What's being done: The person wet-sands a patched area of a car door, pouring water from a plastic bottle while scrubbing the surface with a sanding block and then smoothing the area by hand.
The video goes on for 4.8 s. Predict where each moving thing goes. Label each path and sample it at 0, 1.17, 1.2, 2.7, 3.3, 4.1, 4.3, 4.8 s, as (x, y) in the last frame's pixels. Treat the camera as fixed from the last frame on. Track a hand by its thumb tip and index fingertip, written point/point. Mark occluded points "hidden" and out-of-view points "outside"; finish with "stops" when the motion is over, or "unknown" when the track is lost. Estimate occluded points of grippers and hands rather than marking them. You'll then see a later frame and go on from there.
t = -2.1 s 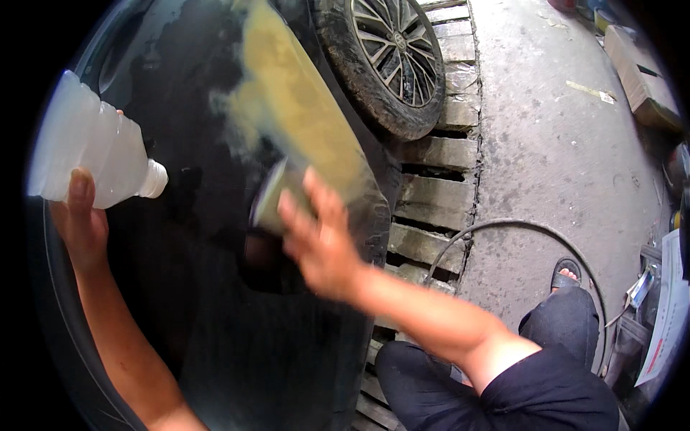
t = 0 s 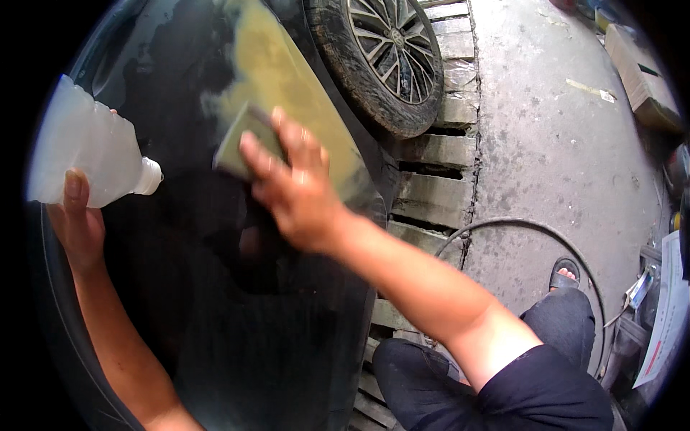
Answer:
olive and purple sanding block: (250, 143) (299, 156) (303, 136) (321, 218) (337, 131) (318, 109) (307, 214) (304, 173)
right hand: (262, 205)/(239, 164) (302, 193)/(295, 151) (304, 182)/(300, 138) (319, 238)/(315, 203) (331, 184)/(332, 144) (314, 161)/(317, 115) (306, 234)/(299, 195) (304, 212)/(297, 171)

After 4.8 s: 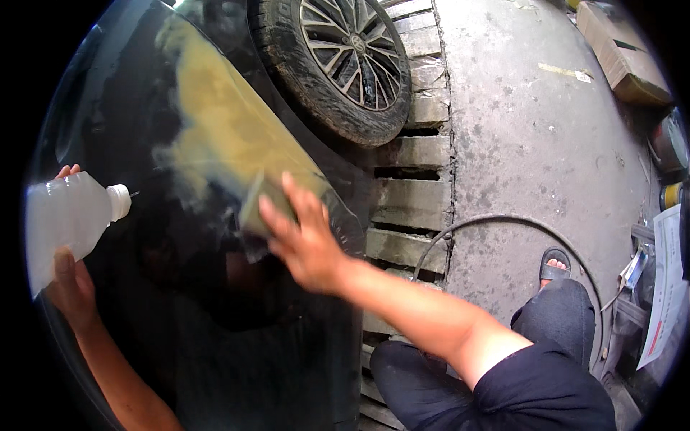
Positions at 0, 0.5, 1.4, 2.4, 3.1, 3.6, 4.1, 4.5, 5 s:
clear plastic water bottle: (69, 219) (72, 219) (68, 223) hidden (69, 222) (61, 234) (66, 250) (67, 241) (68, 232)
olive and purple sanding block: (270, 206) (269, 147) (215, 202) (290, 245) (283, 219) (279, 226) (246, 175) (240, 182) (225, 110)
right hand: (276, 243)/(261, 206) (272, 201)/(264, 156) (237, 247)/(208, 213) (293, 275)/(280, 246) (288, 244)/(275, 209) (280, 251)/(264, 214) (254, 214)/(239, 163) (245, 221)/(226, 169) (228, 164)/(220, 108)

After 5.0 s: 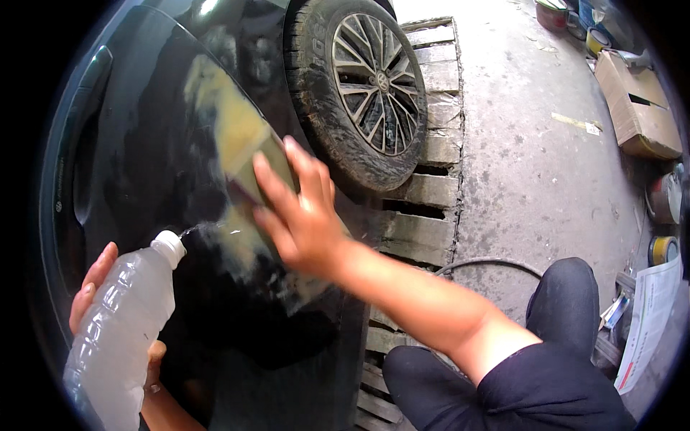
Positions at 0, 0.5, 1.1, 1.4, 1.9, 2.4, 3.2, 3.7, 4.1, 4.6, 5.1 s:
olive and purple sanding block: (263, 173) (264, 153) (321, 245) (280, 193) (294, 261) (287, 253) (320, 273) (276, 207) (258, 191) (236, 118) (206, 121)
left hand: (169, 345)/(93, 274) (168, 346)/(93, 272) (163, 351)/(91, 271) (164, 348)/(91, 268) (162, 354)/(90, 264) (162, 350)/(89, 265) (160, 343)/(92, 254) (167, 350)/(90, 264) (171, 348)/(93, 276) (177, 346)/(93, 279) (177, 341)/(89, 282)
right hand: (265, 226)/(260, 175) (270, 212)/(268, 161) (314, 269)/(310, 234) (285, 240)/(275, 197) (293, 282)/(282, 247) (288, 284)/(278, 247) (317, 295)/(309, 267) (281, 252)/(272, 208) (262, 244)/(249, 193) (239, 180)/(236, 117) (218, 189)/(204, 128)

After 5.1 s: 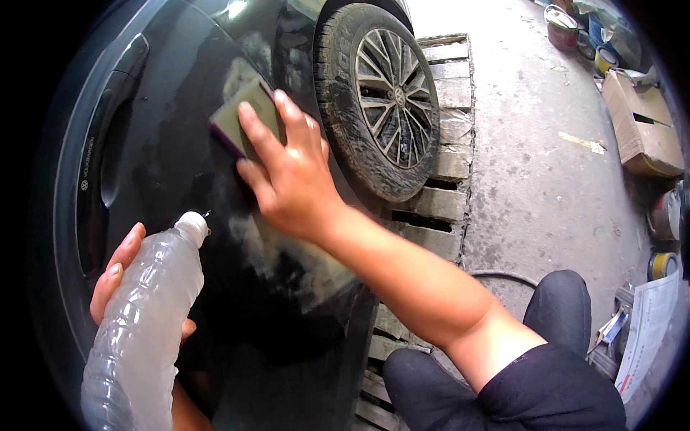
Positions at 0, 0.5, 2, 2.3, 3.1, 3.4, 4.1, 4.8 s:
clear plastic water bottle: (146, 307) (144, 313) (139, 319) (121, 309) (117, 255) (115, 241) (103, 234) (96, 231)
olive and purple sanding block: (247, 121) (265, 139) (296, 287) (241, 216) (315, 255) (326, 309) (342, 246) (355, 234)
left hand: (204, 324)/(120, 258) (198, 330)/(121, 259) (200, 324)/(117, 258) (178, 321)/(102, 251) (135, 283)/(105, 250) (120, 271)/(105, 245) (100, 275)/(92, 257) (94, 276)/(87, 263)
right hand: (252, 186)/(246, 126) (267, 200)/(259, 145) (297, 306)/(279, 278) (258, 265)/(235, 223) (314, 292)/(315, 262) (322, 318)/(324, 295) (335, 276)/(342, 247) (345, 273)/(354, 245)

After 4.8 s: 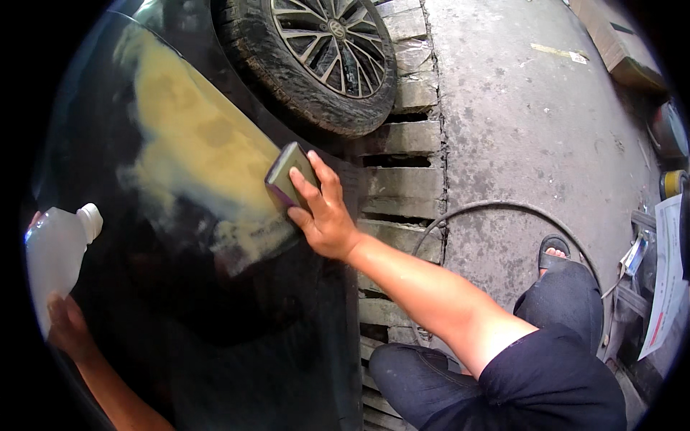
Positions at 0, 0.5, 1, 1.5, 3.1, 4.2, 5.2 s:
clear plastic water bottle: (56, 252) (58, 254) (59, 249) (62, 243) (51, 260) (52, 277) (47, 283)
olive and purple sanding block: (292, 178) (292, 256) (309, 224) (311, 276) (224, 194) (272, 221) (162, 70)
left hand: (61, 297)/(56, 287) (62, 304)/(57, 295) (62, 299)/(58, 291) (62, 290)/(58, 281) (64, 279)/(50, 236) (88, 294)/(42, 229) unknown
right hand: (293, 229)/(288, 188) (298, 277)/(287, 247) (294, 258)/(311, 218) (294, 275)/(322, 237) (238, 237)/(216, 189) (282, 255)/(263, 220) (167, 117)/(162, 57)

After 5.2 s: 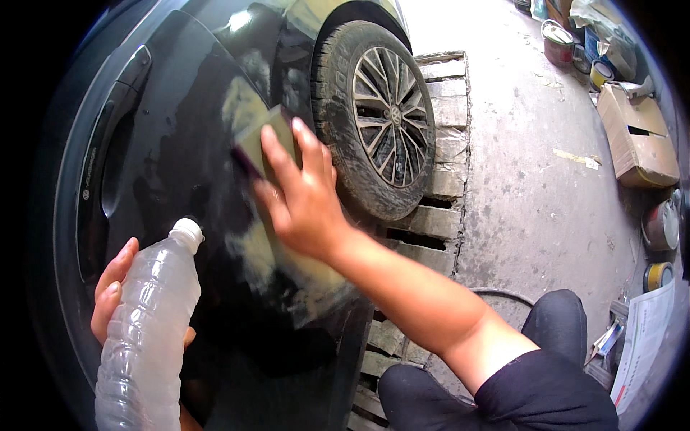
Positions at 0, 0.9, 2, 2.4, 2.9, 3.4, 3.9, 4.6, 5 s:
clear plastic water bottle: (149, 323) (154, 319) (175, 307) (176, 307) (173, 305) (187, 300) (173, 306) (176, 303) (168, 303)
olive and purple sanding block: (266, 144) (348, 243) (332, 230) (334, 225) (337, 235) (334, 230) (335, 255) (309, 200) (330, 236)
left hand: (203, 323)/(119, 278) (202, 333)/(121, 277) (211, 318)/(138, 282) (212, 329)/(138, 285) (208, 331)/(133, 281) (221, 324)/(150, 274) (202, 320)/(136, 284) (204, 331)/(139, 274) (198, 333)/(133, 274)
right hand: (263, 189)/(269, 134) (343, 260)/(357, 224) (320, 250)/(330, 214) (323, 246)/(332, 210) (326, 261)/(335, 227) (323, 256)/(335, 221) (325, 278)/(336, 247) (294, 230)/(313, 187) (313, 259)/(334, 221)

